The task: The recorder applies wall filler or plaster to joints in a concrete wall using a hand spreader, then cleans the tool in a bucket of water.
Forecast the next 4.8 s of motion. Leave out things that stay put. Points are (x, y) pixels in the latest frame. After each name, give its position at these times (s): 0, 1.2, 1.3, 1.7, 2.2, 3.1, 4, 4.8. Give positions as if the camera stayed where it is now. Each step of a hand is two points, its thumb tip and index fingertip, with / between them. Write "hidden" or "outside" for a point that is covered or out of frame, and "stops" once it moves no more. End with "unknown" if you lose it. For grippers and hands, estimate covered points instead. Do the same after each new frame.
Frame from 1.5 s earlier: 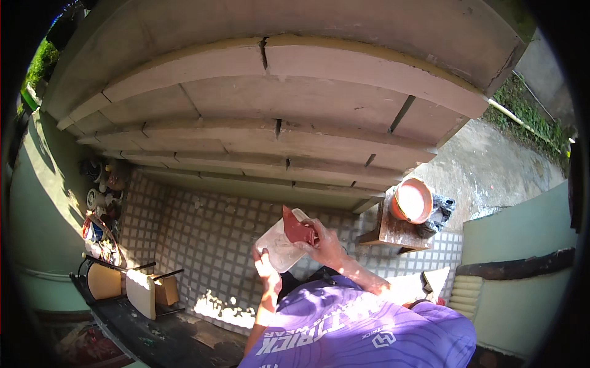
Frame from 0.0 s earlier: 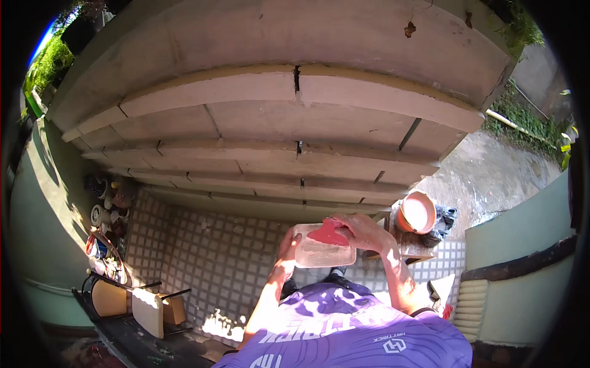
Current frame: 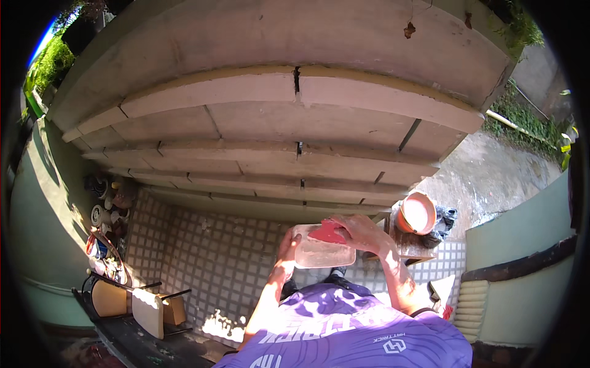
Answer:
white rectangular plastic filler tray: (324, 247) (319, 245) (319, 246) (319, 241) (325, 240) (342, 240) (364, 214) (352, 218)
red plastic hand spreader: (328, 233) (327, 234) (329, 234) (332, 226) (360, 215) (356, 224) (434, 176) (423, 170)
left hand: (299, 235)/(302, 225) (293, 232)/(296, 222) (292, 232)/(296, 222) (290, 229)/(293, 221) (299, 228)/(301, 219) (316, 226)/(320, 217) (340, 206)/(339, 202) (331, 213)/(328, 207)
right hand: (335, 234)/(330, 220) (334, 235)/(330, 217) (335, 233)/(332, 214) (339, 226)/(339, 208) (370, 219)/(371, 205) (363, 219)/(358, 205) (432, 184)/(436, 180) (429, 182)/(426, 169)

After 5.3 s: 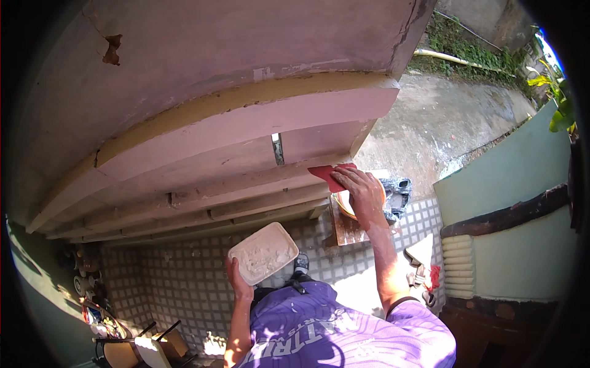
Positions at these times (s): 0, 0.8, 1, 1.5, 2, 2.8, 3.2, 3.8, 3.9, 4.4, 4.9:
white rectangular plastic filler tray: (264, 253) (264, 258) (263, 259) (264, 258) (262, 251) (239, 242) (230, 242) (246, 236) (248, 235) (242, 234) (248, 237)
red plastic hand spreader: (331, 176) (320, 182) (326, 172) (321, 184) (327, 165) (315, 168) (315, 172) (320, 172) (315, 173) (322, 177) (332, 172)
left hand: (234, 260)/(234, 248) (235, 266)/(236, 255) (233, 268)/(234, 257) (234, 266)/(235, 255) (232, 265)/(237, 252) (206, 252)/(214, 239) (199, 247)/(205, 236) (211, 241)/(223, 231) (215, 240)/(224, 231) (208, 239)/(218, 228) (213, 240)/(224, 229)
right hand: (348, 186)/(335, 172) (338, 191)/(323, 176) (342, 186)/(329, 170) (339, 193)/(326, 179) (349, 177)/(334, 164) (335, 182)/(320, 166) (335, 188)/(321, 171) (336, 182)/(324, 167) (332, 183)/(319, 170) (337, 189)/(325, 174) (346, 186)/(336, 171)

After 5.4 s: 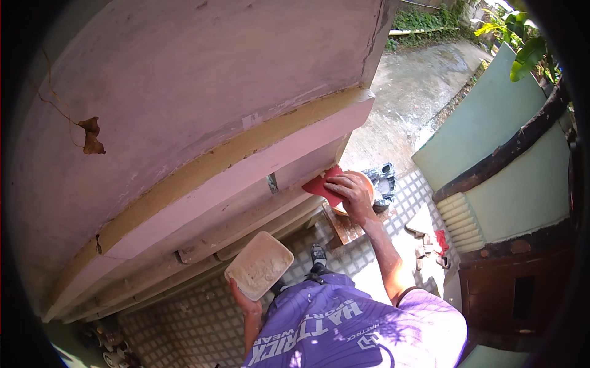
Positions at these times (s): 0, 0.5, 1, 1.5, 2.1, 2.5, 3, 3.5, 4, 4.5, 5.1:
red plastic hand spreader: (324, 185) (359, 174) (353, 168) (333, 180) (313, 192) (320, 187) (331, 183) (340, 192) (316, 192) (312, 204) (326, 186)
left hand: (229, 280)/(233, 267) (227, 283)/(230, 269) (231, 283)/(234, 270) (236, 282)/(240, 268) (231, 284)/(233, 271) (229, 286)/(230, 273) (228, 287)/(229, 274) (229, 288)/(230, 274) (234, 286)/(235, 273) (241, 285)/(241, 273) (243, 283)/(242, 271)
right hand: (340, 194)/(327, 184) (361, 175)/(361, 167) (355, 172)/(353, 167) (351, 190)/(339, 177) (327, 204)/(315, 193) (328, 194)/(325, 184) (335, 188)/(333, 184) (345, 202)/(345, 191) (330, 203)/(315, 190) (326, 211)/(309, 201) (340, 194)/(325, 183)

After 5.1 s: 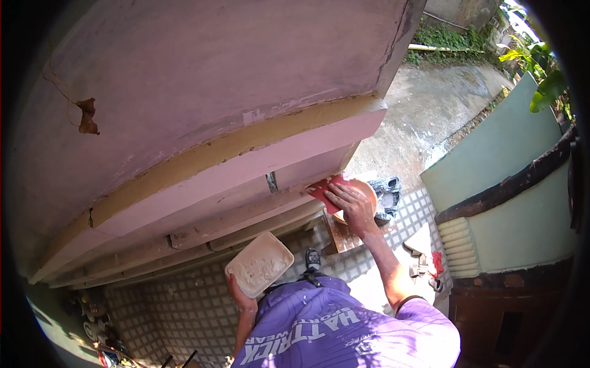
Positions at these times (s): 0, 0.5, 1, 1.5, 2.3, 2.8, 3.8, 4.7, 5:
white rectangular plastic filler tray: (260, 264) (266, 263) (271, 262) (270, 264) (258, 269) (249, 272) (231, 275) (239, 279) (247, 273)
red plastic hand spreader: (327, 192) (324, 198) (359, 178) (350, 186) (282, 216) (274, 220) (259, 245) (237, 276) (247, 250)
left hand: (230, 276)/(231, 264) (237, 275)/(238, 263) (242, 274)/(242, 262) (242, 276)/(243, 264) (230, 281)/(231, 269) (223, 284)/(224, 272) (205, 284)/(206, 273) (213, 274)/(218, 263) (220, 269)/(223, 258)
right hand: (340, 202)/(327, 189) (344, 206)/(330, 194) (359, 187)/(361, 183) (351, 192)/(349, 182) (297, 228)/(285, 215) (289, 229)/(277, 217) (274, 251)/(267, 244) (240, 275)/(232, 261) (253, 251)/(253, 241)

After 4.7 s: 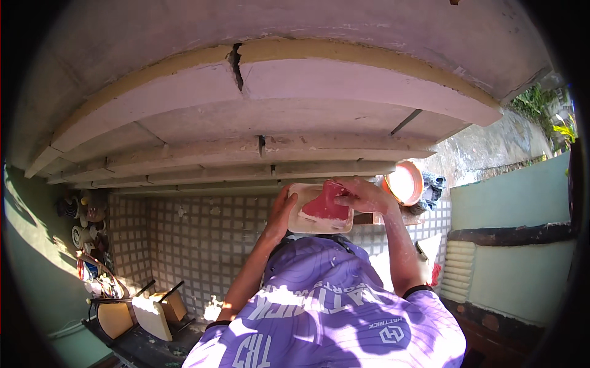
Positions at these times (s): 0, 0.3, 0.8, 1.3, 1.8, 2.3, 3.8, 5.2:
white rectangular plastic filler tray: (320, 209) (327, 205) (326, 203) (332, 205) (337, 206) (344, 206) (310, 208) (300, 219)
red plastic hand spreader: (327, 203) (354, 178) (413, 153) (405, 154) (393, 165) (393, 169) (396, 158) (370, 170)
left hand: (294, 195)/(299, 185) (301, 193)/(303, 183) (299, 197)/(299, 186) (307, 200)/(305, 192) (311, 203)/(308, 194) (318, 209)/(313, 199) (282, 211)/(280, 201) (275, 205)/(279, 195)
right hand: (333, 202)/(327, 186) (363, 180)/(361, 171) (420, 167)/(414, 150) (408, 174)/(404, 153) (405, 179)/(400, 160) (406, 185)/(400, 170) (403, 170)/(402, 159) (374, 181)/(373, 173)

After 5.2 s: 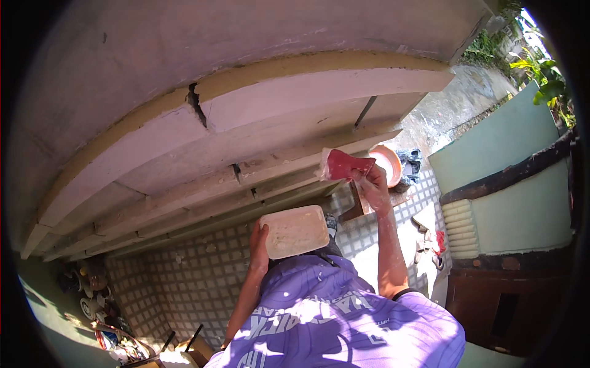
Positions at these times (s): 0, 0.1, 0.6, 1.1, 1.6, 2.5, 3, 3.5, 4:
white rectangular plastic filler tray: (294, 232) (291, 231) (288, 222) (297, 214) (306, 214) (287, 218) (285, 217) (293, 218) (298, 218)
red plastic hand spreader: (345, 166) (372, 150) (357, 152) (374, 146) (373, 143) (385, 139) (376, 141) (371, 143) (353, 144)
left hand: (266, 226)/(267, 215) (262, 226)/(263, 217) (259, 223)/(260, 214) (270, 219)/(268, 210) (280, 220)/(277, 211) (260, 223)/(259, 214) (257, 224)/(258, 214) (266, 223)/(266, 214) (271, 225)/(270, 217)
right hand: (351, 175)/(348, 168) (375, 163)/(374, 154) (373, 163)/(364, 149) (384, 162)/(377, 146) (378, 159)/(375, 148) (388, 152)/(389, 145) (380, 158)/(378, 140) (379, 160)/(374, 143) (362, 162)/(354, 145)

